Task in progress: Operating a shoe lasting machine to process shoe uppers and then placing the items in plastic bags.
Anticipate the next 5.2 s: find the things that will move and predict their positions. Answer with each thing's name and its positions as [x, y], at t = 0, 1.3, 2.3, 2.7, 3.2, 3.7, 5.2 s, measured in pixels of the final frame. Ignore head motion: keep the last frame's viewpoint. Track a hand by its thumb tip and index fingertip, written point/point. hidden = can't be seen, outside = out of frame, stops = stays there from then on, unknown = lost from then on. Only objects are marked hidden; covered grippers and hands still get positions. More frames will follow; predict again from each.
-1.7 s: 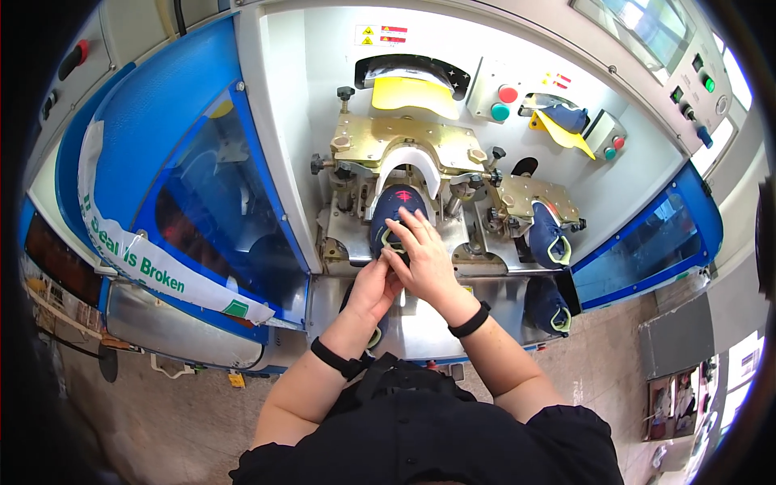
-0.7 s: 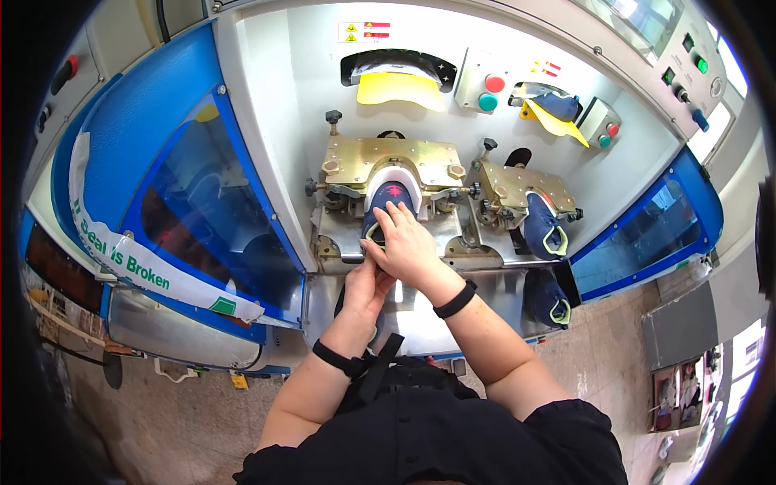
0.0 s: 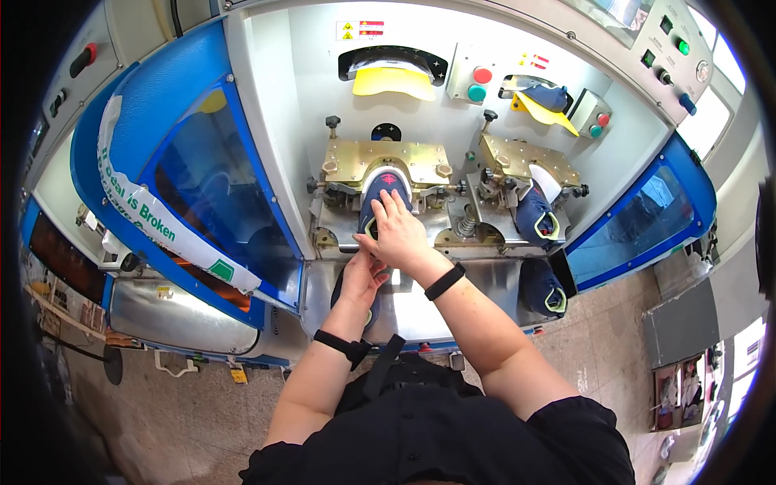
navy shoe upper with green lining: [536, 216] [559, 202] [540, 286] [564, 282] [546, 288] [510, 306] hidden
left hand: [364, 238]/[377, 247] [412, 270]/[422, 280] [521, 258]/[524, 260] [514, 277]/[515, 282] [457, 293]/[459, 298] [501, 315]/[479, 307] unknown
right hand: [358, 237]/[377, 199] [566, 209]/[565, 217] [543, 334]/[552, 323] [559, 312]/[565, 303] [565, 292]/[551, 295] [519, 299]/[506, 299] outside

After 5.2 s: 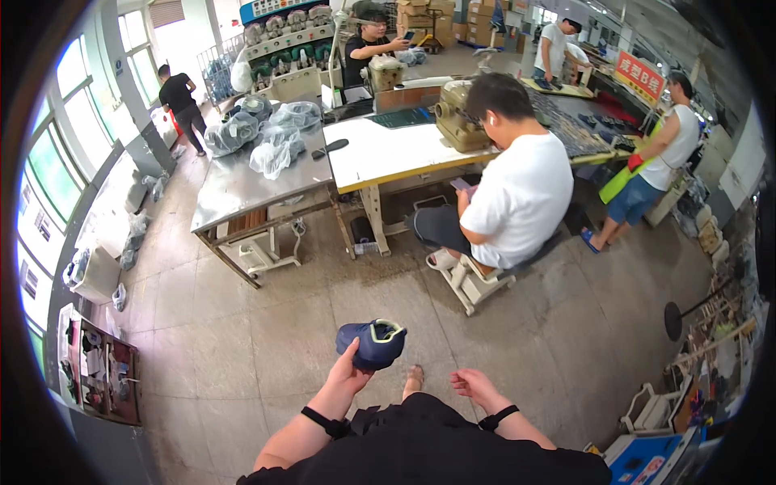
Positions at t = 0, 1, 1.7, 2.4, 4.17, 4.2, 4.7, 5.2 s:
navy shoe upper with green lining: [370, 343] [401, 140] [434, 131] [434, 131] hidden hidden hidden hidden
left hand: [355, 342]/[363, 342] [404, 129]/[406, 137] [459, 274]/[454, 279] [503, 425]/[498, 423] unknown
right hand: [462, 376]/[457, 379] [440, 399]/[443, 404] [432, 388]/[429, 396] [394, 484]/[390, 483] unknown

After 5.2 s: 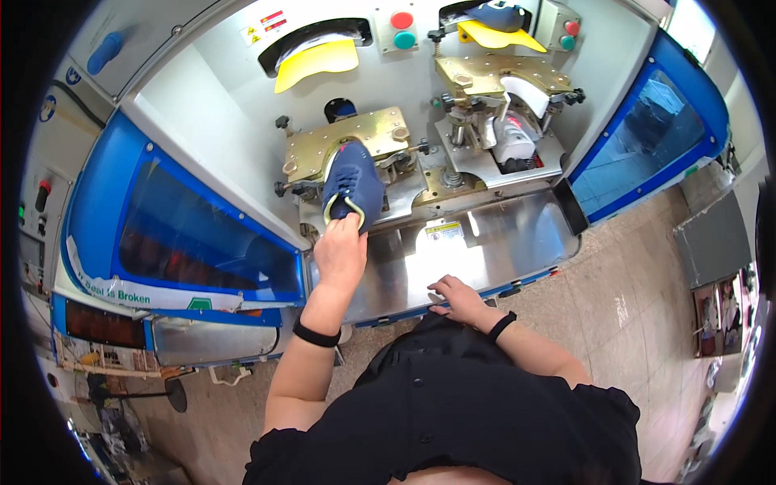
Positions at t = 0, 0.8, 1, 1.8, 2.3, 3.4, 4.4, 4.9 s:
navy shoe upper with green lining: [353, 188] [403, 294] [392, 266] [394, 258] [393, 259] [394, 259] [389, 307] [369, 343]
navy shoe upper with green lining: [497, 17] [493, 16] [505, 17] [522, 142] [522, 142] [521, 145] hidden hidden
left hand: [365, 236]/[357, 222] [396, 327]/[392, 323] [392, 301]/[384, 297] [396, 294]/[389, 287] [397, 295]/[388, 289] [398, 294]/[389, 287] [408, 323]/[396, 322] [390, 383]/[374, 382]
right hand: [435, 308]/[432, 290] [503, 15]/[507, 7] [518, 35]/[524, 34] [523, 178]/[538, 175] [520, 175]/[535, 174] [517, 179]/[530, 177] [409, 242]/[403, 226] [369, 328]/[369, 337]

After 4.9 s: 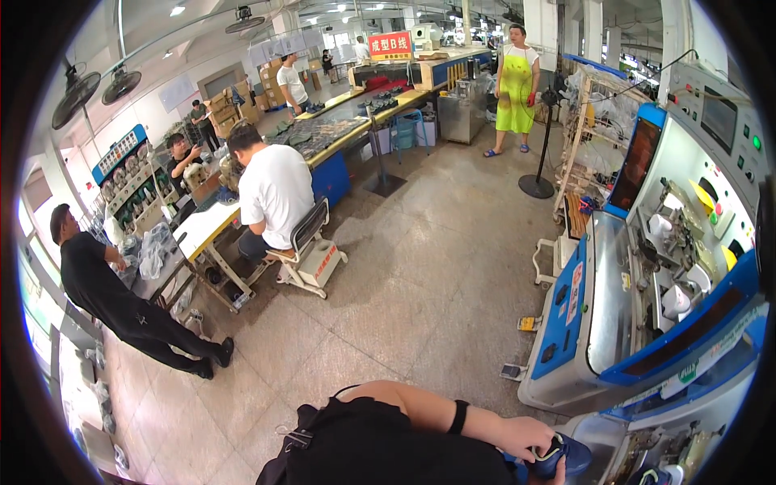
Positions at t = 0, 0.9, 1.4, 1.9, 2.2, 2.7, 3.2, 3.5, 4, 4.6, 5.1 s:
navy shoe upper with green lining: [649, 478] [649, 478] [649, 478] [649, 478] [649, 478] [649, 478] [649, 478] [649, 478] [649, 478] [649, 478] outside
navy shoe upper with green lining: [560, 457] [521, 367] [523, 363] [527, 366] [528, 368] [527, 370] [532, 372] [555, 399] [591, 470] [649, 475] [655, 482]
left hand: [528, 459]/[539, 449] [468, 297]/[469, 294] [506, 342]/[511, 350] [507, 365]/[511, 360] [508, 368]/[512, 361] [506, 371]/[509, 364] [510, 374]/[515, 368] [524, 393]/[541, 378] [576, 457]/[591, 455] [657, 457]/[655, 453] [666, 468]/[658, 473]
right hand: [564, 459]/[553, 451] [542, 363]/[533, 361] [546, 361]/[533, 357] [549, 366]/[536, 365] [541, 377]/[541, 363] [536, 385]/[544, 363] [548, 374]/[548, 360] [573, 404]/[564, 399] outside outside [520, 483]/[556, 478]

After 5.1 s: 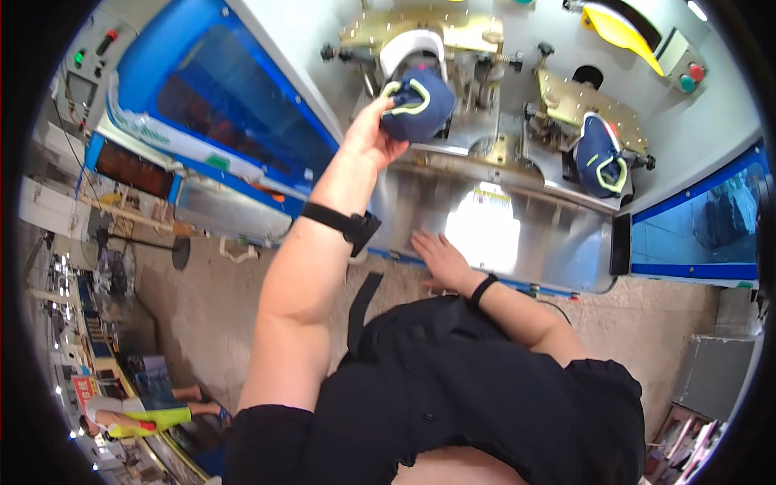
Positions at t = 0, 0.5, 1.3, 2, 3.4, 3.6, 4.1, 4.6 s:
navy shoe upper with green lining: [434, 112] [348, 243] [428, 216] [453, 206] [270, 449] outside outside outside
navy shoe upper with green lining: [415, 105] [324, 243] [422, 228] [433, 212] [286, 481] outside outside outside
left hand: [392, 99]/[401, 106] [283, 272]/[302, 258] [338, 232]/[372, 221] [358, 222]/[391, 210] [306, 470]/[298, 457] outside outside outside
right hand: [426, 280]/[416, 241] [457, 239]/[462, 225] [580, 292]/[568, 287] [593, 259]/[589, 253] [300, 456]/[277, 443] outside outside outside

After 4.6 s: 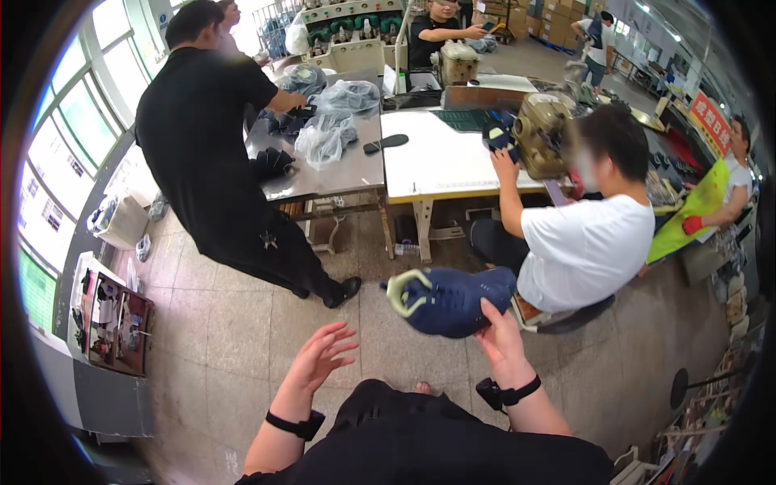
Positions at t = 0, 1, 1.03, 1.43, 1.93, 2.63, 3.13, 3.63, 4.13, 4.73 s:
navy shoe upper with green lining: [458, 318] [499, 53] [502, 51] [471, 49] [471, 49] hidden hidden hidden hidden hidden
navy shoe upper with green lining: [449, 299] [486, 48] [490, 48] [461, 46] [461, 46] hidden hidden hidden hidden hidden
left hand: [336, 339]/[348, 325] [337, 182]/[343, 187] [340, 180]/[345, 185] [360, 170]/[363, 177] [347, 194]/[329, 190] [347, 285]/[338, 290] [302, 423]/[299, 429] [237, 447]/[237, 450] [194, 434]/[202, 441] [138, 313]/[140, 314]
right hand: [483, 303]/[480, 293] [513, 72]/[519, 79] [513, 70]/[518, 76] [520, 72]/[522, 77] [388, 118]/[387, 115] [347, 229]/[346, 234] [286, 355]/[289, 355] [184, 319]/[192, 307] [148, 231]/[154, 221] [176, 286]/[180, 289]

